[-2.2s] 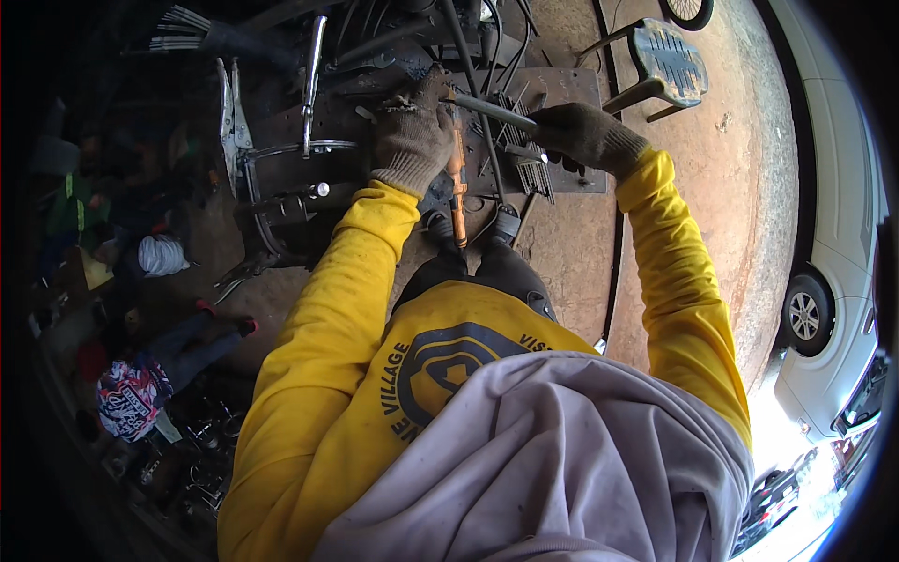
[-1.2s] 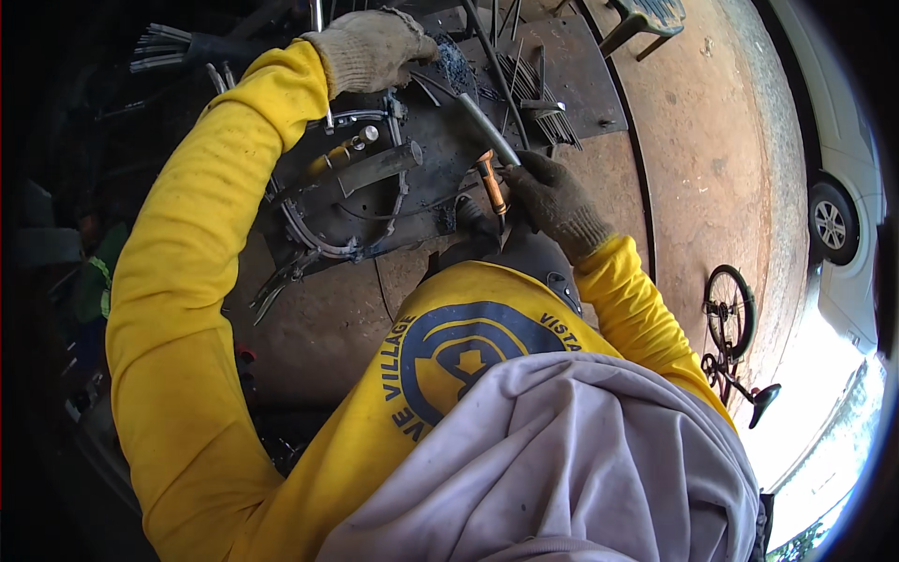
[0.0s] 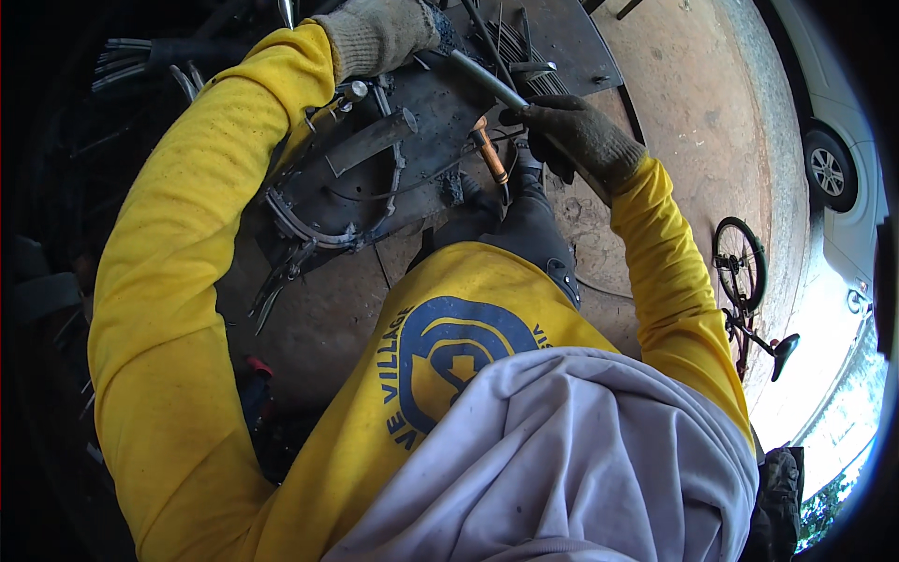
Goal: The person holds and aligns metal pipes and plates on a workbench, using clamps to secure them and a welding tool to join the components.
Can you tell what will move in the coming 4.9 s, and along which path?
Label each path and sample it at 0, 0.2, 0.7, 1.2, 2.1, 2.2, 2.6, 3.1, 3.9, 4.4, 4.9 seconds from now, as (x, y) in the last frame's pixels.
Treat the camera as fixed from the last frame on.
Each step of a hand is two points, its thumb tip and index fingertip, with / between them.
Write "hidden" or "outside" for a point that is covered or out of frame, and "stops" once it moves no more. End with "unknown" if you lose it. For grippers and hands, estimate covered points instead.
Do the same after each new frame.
short silver metal pipe: (523, 108) (526, 109) (521, 104) (504, 130) (459, 140) (515, 132) (497, 127) (499, 126) (484, 147) (479, 149) (468, 151)
left hand: (400, 51)/(417, 40) (421, 25)/(433, 19) unknown
right hand: (524, 119)/(510, 124) (530, 132)/(507, 122) (520, 105)/(508, 113) (495, 132)/(488, 133) (453, 144)/(448, 144) (517, 132)/(497, 141) (487, 134)/(485, 127) (496, 128)/(484, 140) (475, 144)/(471, 147) (467, 150)/(473, 148) (463, 149)/(495, 126)

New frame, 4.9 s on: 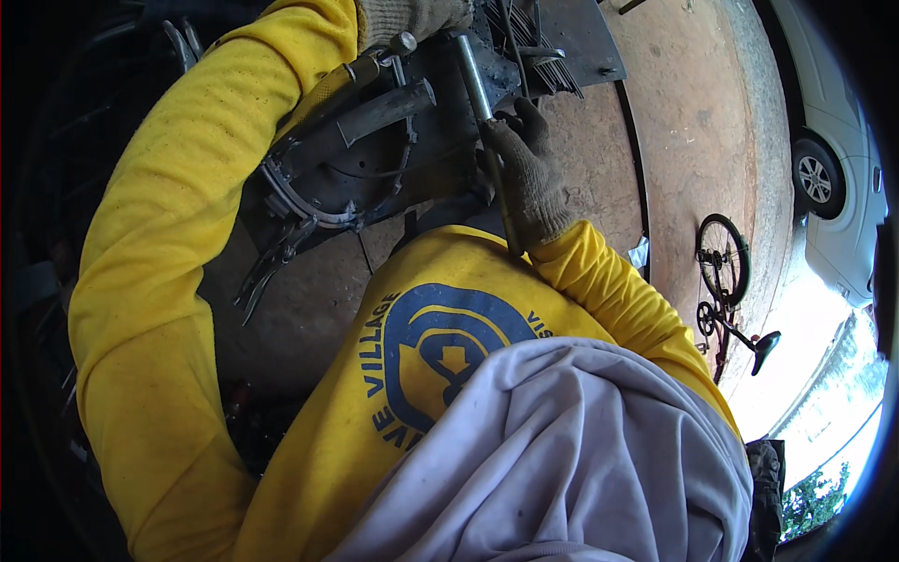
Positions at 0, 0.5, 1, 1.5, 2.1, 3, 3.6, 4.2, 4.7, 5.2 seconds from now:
short silver metal pipe: (487, 129) (486, 130) (484, 130) (481, 130) (628, 173) (581, 51) stops
thin curved metal rod: hidden hidden hidden hidden (465, 34) (457, 23) hidden hidden hidden (309, 264)
thin curved metal rod: hidden hidden hidden hidden (444, 35) hidden hidden hidden hidden (310, 276)
right hand: (488, 126)/(515, 108) (490, 127)/(497, 110) (475, 140)/(494, 110) (479, 123)/(494, 103) (621, 176)/(600, 169) (589, 55)/(590, 37) (491, 147)/(480, 141) (631, 82)/(606, 69) (444, 154)/(364, 29) (464, 305)/(440, 247)

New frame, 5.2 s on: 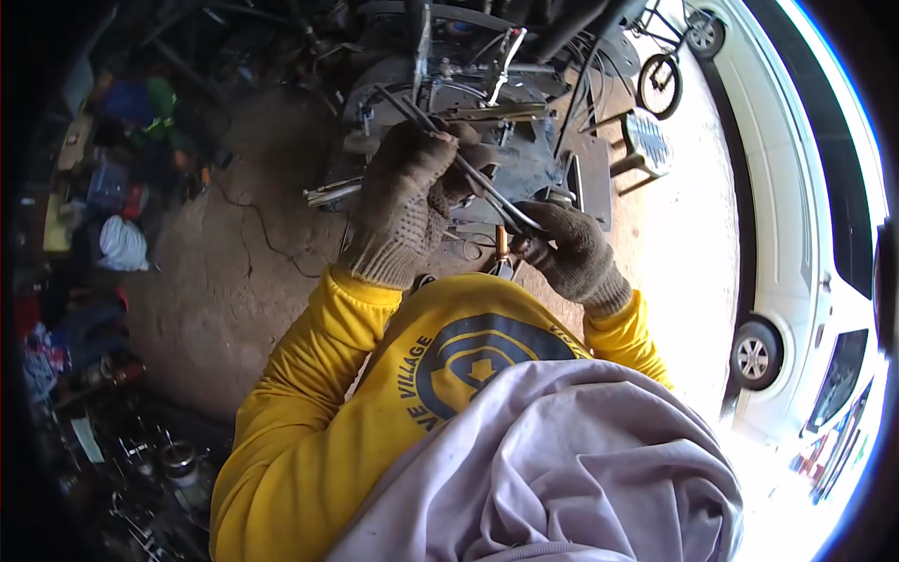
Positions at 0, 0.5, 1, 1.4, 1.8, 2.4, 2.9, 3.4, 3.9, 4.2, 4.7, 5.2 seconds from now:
thin curved metal rod: (464, 160) (509, 180) (568, 211) (589, 170) (587, 166) (564, 172) (563, 183) (545, 154) (533, 164) (521, 201) (516, 203) (510, 206)
thin curved metal rod: (455, 169) (511, 200) (537, 204) (557, 208) (540, 169) (553, 170) (555, 183) (536, 150) (526, 159) (515, 195) (511, 198) (506, 201)
left hand: (438, 138)/(449, 133) (470, 169)/(483, 172) (564, 232)/(565, 223) (566, 210)/(563, 196) (536, 204)/(539, 186) (538, 218)/(543, 199) (541, 226)/(550, 212) (530, 208)/(538, 193) (508, 201)/(520, 202) (505, 229)/(510, 244) (477, 236)/(488, 232) (479, 234)/(490, 247)
right hand: (514, 248)/(510, 213) (567, 243)/(553, 230) (583, 224)/(581, 183) (582, 193)/(562, 181) (592, 170)/(565, 168) (572, 177)/(553, 177) (564, 185)/(550, 182) (546, 152)/(534, 157) (544, 151)/(526, 139) (548, 169)/(529, 156) (530, 166)/(516, 135) (553, 167)/(530, 180)

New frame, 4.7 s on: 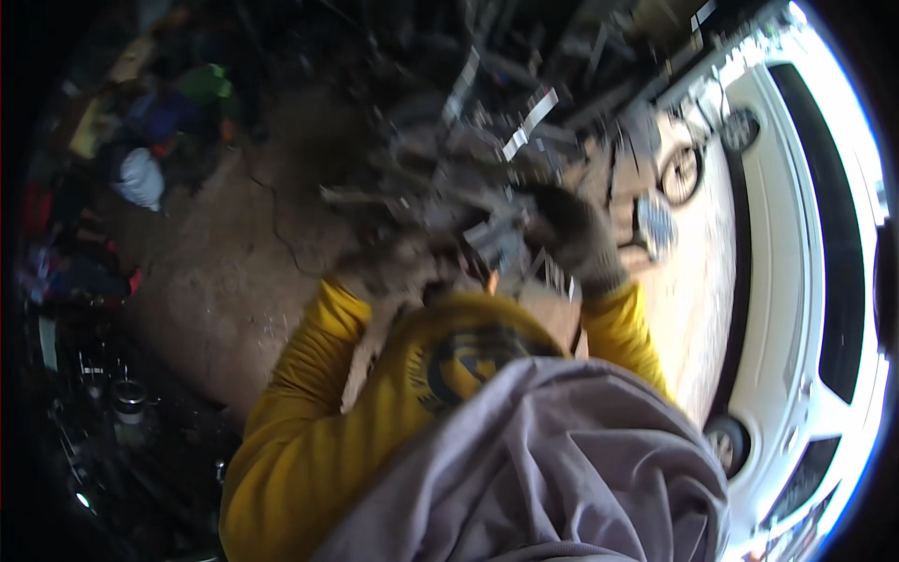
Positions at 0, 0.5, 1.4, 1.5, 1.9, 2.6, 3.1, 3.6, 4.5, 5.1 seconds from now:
left hand: (461, 267)/(473, 267) (462, 265)/(471, 280) (480, 260)/(487, 266) (481, 261)/(488, 269) (474, 282)/(488, 280) (472, 249)/(479, 255) (485, 263)/(498, 250) (492, 267)/(494, 262) stops
right hand: (522, 217)/(518, 188) (542, 222)/(521, 231) (539, 216)/(525, 231) (537, 218)/(523, 231) (536, 228)/(518, 228) (559, 231)/(532, 226) (526, 237)/(513, 230) (525, 233)/(515, 243) (521, 232)/(512, 237) (521, 235)/(510, 237)

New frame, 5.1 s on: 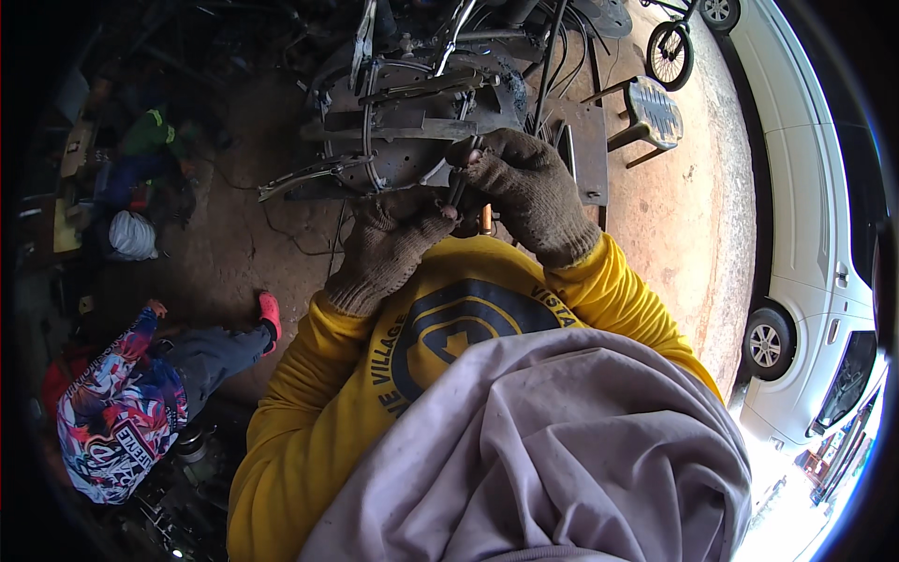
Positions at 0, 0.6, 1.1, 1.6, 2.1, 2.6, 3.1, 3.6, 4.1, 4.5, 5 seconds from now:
thin curved metal rod: (462, 183) (471, 182) (473, 155) (471, 153) (463, 162) (483, 230) (521, 195) (516, 158) (557, 105) (586, 125) (562, 158)
thin curved metal rod: (455, 181) (464, 181) (466, 154) (465, 151) (457, 158) (478, 233) (488, 210) (476, 146) (204, 55) (315, 17) (366, 50)
left hand: (448, 212)/(458, 201) (460, 218)/(466, 201) (454, 210)/(459, 206) (447, 222)/(455, 210) (426, 227)/(439, 220) (419, 250)/(445, 230) (457, 212)/(475, 186) (492, 155)/(493, 144) (209, 44)/(216, 34) (327, 24)/(331, 23) (367, 59)/(365, 63)
right hand: (467, 161)/(459, 166) (477, 146)/(469, 159) (494, 127)/(476, 99) (499, 105)/(482, 96) (497, 118)/(486, 100) (538, 191)/(542, 169) (525, 231)/(517, 226) (521, 176)/(506, 175) (578, 138)/(555, 131) (584, 168)/(570, 156) (518, 204)/(525, 183)

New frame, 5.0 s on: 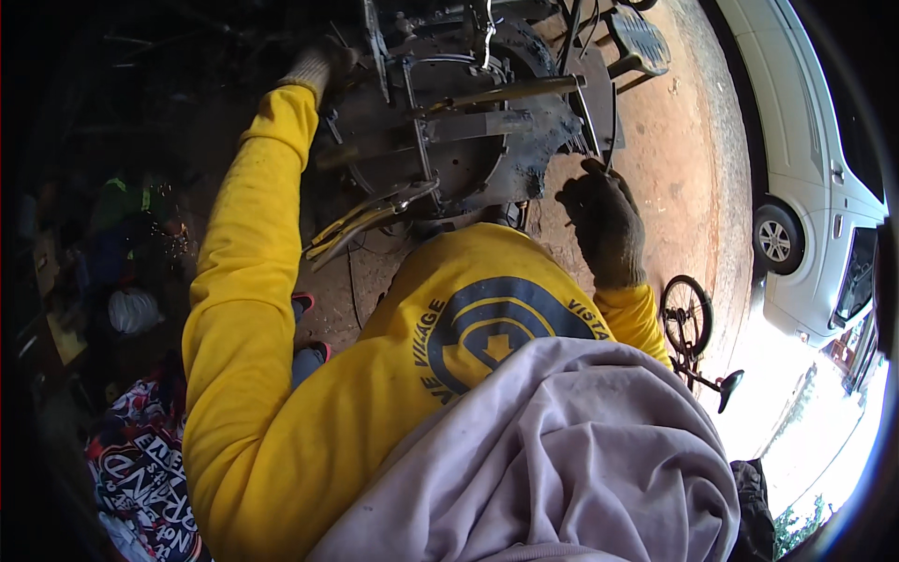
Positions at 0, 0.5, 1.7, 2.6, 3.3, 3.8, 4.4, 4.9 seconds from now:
thin curved metal rod: (612, 140) (629, 115) (468, 87) (466, 86) (465, 83) (478, 74) (483, 63) (481, 64)
left hand: (348, 52)/(344, 56) (275, 69)/(269, 62) (464, 149)/(459, 137) (440, 137)/(438, 103) (437, 141)/(434, 108) (436, 121)/(435, 93) (447, 131)/(456, 104) (452, 131)/(452, 103)
right hand: (577, 192)/(579, 170) (608, 160)/(591, 137) (485, 12)/(483, 8) (412, 3)/outside outside (500, 87)/(491, 92) (474, 74)/(457, 84) (468, 99)/(451, 85)

